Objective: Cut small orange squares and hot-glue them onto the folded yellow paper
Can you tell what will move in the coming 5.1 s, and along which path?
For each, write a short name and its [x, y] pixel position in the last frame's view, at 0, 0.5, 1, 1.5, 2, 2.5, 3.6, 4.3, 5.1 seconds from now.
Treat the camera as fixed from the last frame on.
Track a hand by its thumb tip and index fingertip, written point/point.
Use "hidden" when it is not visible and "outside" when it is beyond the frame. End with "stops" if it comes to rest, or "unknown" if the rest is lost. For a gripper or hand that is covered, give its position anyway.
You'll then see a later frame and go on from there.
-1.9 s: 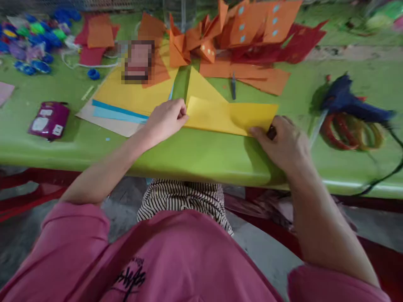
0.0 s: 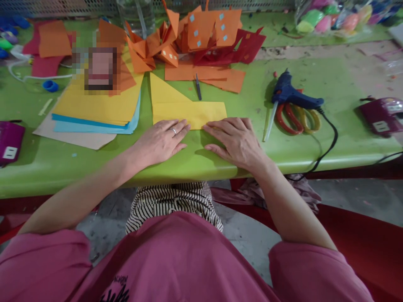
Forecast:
folded yellow paper sheet: [180, 108] [179, 107] [181, 109] [179, 110] [179, 110] [178, 110] [179, 109] [183, 108] [181, 147]
left hand: [185, 143]/[189, 126] [185, 143]/[191, 127] [155, 127]/[158, 108] [156, 125]/[158, 118] [156, 122]/[155, 113] [158, 122]/[166, 113] [135, 133]/[154, 132] [190, 152]/[184, 127] [169, 172]/[177, 166]
right hand: [204, 146]/[201, 127] [203, 149]/[198, 127] [203, 146]/[198, 126] [202, 147]/[198, 128] [201, 148]/[198, 127] [202, 147]/[199, 127] [188, 154]/[184, 129] [215, 149]/[214, 127] [217, 172]/[207, 170]

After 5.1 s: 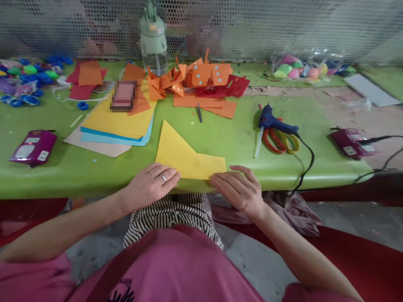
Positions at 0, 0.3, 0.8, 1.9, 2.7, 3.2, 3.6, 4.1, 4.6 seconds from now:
folded yellow paper sheet: [184, 159] [197, 135] [172, 141] [172, 151] [174, 150] [180, 161] [175, 158] [179, 150] [177, 151]
small metal craft knife: [199, 112] [199, 112] [199, 112] [199, 112] [199, 112] [200, 111] [215, 124] [239, 172] [235, 172]
left hand: [174, 180]/[180, 174] [162, 117]/[163, 121] unknown
right hand: [214, 182]/[206, 180] [241, 137]/[237, 140] [215, 150]/[216, 156] [190, 188]/[196, 149] [196, 208]/[195, 165] [201, 115]/[205, 113] [218, 129]/[220, 127] [242, 175]/[240, 174] [243, 178]/[236, 177]

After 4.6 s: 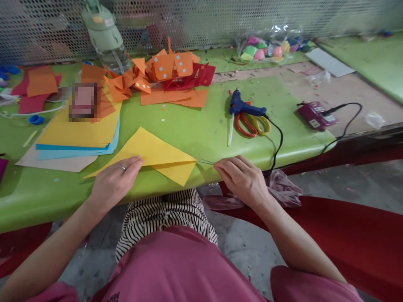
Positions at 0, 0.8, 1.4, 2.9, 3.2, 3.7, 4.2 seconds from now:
folded yellow paper sheet: [148, 151] [141, 154] stops
small metal craft knife: [210, 163] [202, 157] [197, 157] [195, 152] [192, 151] [185, 150] [181, 150]
left hand: [135, 169]/[146, 160] [187, 194]/[183, 161] [185, 196]/[185, 163] [178, 194]/[177, 158] [178, 193]/[177, 158] stops
right hand: [217, 167]/[212, 167] [206, 160]/[204, 159] [201, 156]/[203, 159] [198, 151]/[203, 153] [194, 150]/[200, 152] [193, 150]/[194, 151] [192, 147]/[192, 150]

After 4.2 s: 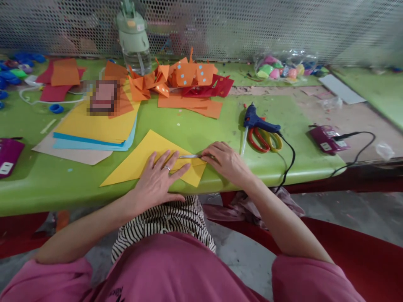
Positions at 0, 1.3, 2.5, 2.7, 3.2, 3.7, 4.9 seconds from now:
folded yellow paper sheet: [151, 153] [161, 157] [161, 155] stops
small metal craft knife: [194, 156] [197, 154] [181, 147] [178, 144] [176, 141] [170, 138] [167, 127]
left hand: [183, 197]/[188, 164] [174, 165]/[165, 138] [174, 165]/[165, 125] [175, 165]/[164, 125] [175, 165]/[165, 127] [177, 165]/[164, 144] [175, 164]/[165, 144]
right hand: [205, 155]/[204, 157] [199, 154]/[200, 155] [185, 146]/[186, 148] [186, 145]/[187, 147] [183, 142]/[184, 144] [177, 139]/[179, 141] [174, 128]/[177, 130]

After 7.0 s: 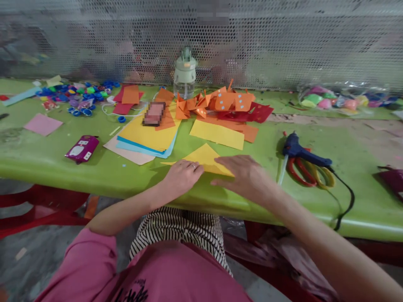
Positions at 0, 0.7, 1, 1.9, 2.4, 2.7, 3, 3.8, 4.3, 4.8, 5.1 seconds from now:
folded yellow paper sheet: [205, 159] [209, 168] [204, 171] [207, 164] [212, 166] [208, 166] stops
left hand: [197, 170]/[199, 169] [167, 157]/[174, 164] [182, 172]/[182, 173] [191, 166]/[186, 165] [204, 178]/[206, 173] [199, 173]/[203, 176] [196, 181]/[202, 184] [193, 178]/[188, 179] [192, 177]/[185, 176] [182, 173]/[174, 173] [172, 170]/[165, 170]
right hand: [214, 173]/[214, 159] [237, 178]/[223, 170] [224, 182]/[209, 175] [228, 158]/[233, 141] [228, 163]/[227, 153] [228, 173]/[229, 162] [223, 186]/[218, 185] [221, 182]/[220, 184] [221, 183]/[222, 185] [223, 184]/[227, 185] [223, 183]/[227, 185]

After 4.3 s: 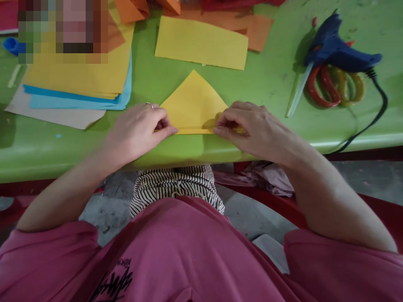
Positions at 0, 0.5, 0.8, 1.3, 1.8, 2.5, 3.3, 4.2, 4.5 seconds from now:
left hand: [174, 129]/[164, 130] [158, 126]/[147, 129] [143, 125]/[134, 128] [128, 126]/[148, 111] [136, 127]/[166, 128] [194, 165]/[194, 127] [186, 168]/[193, 129] [182, 162]/[194, 129] [182, 167]/[194, 129]
right hand: [215, 128]/[216, 130] [218, 128]/[223, 128] [218, 126]/[223, 128] [219, 128]/[223, 128] [219, 127]/[222, 127] [219, 126]/[225, 130] [245, 128]/[245, 124] [192, 154]/[193, 126] [217, 152]/[222, 122]

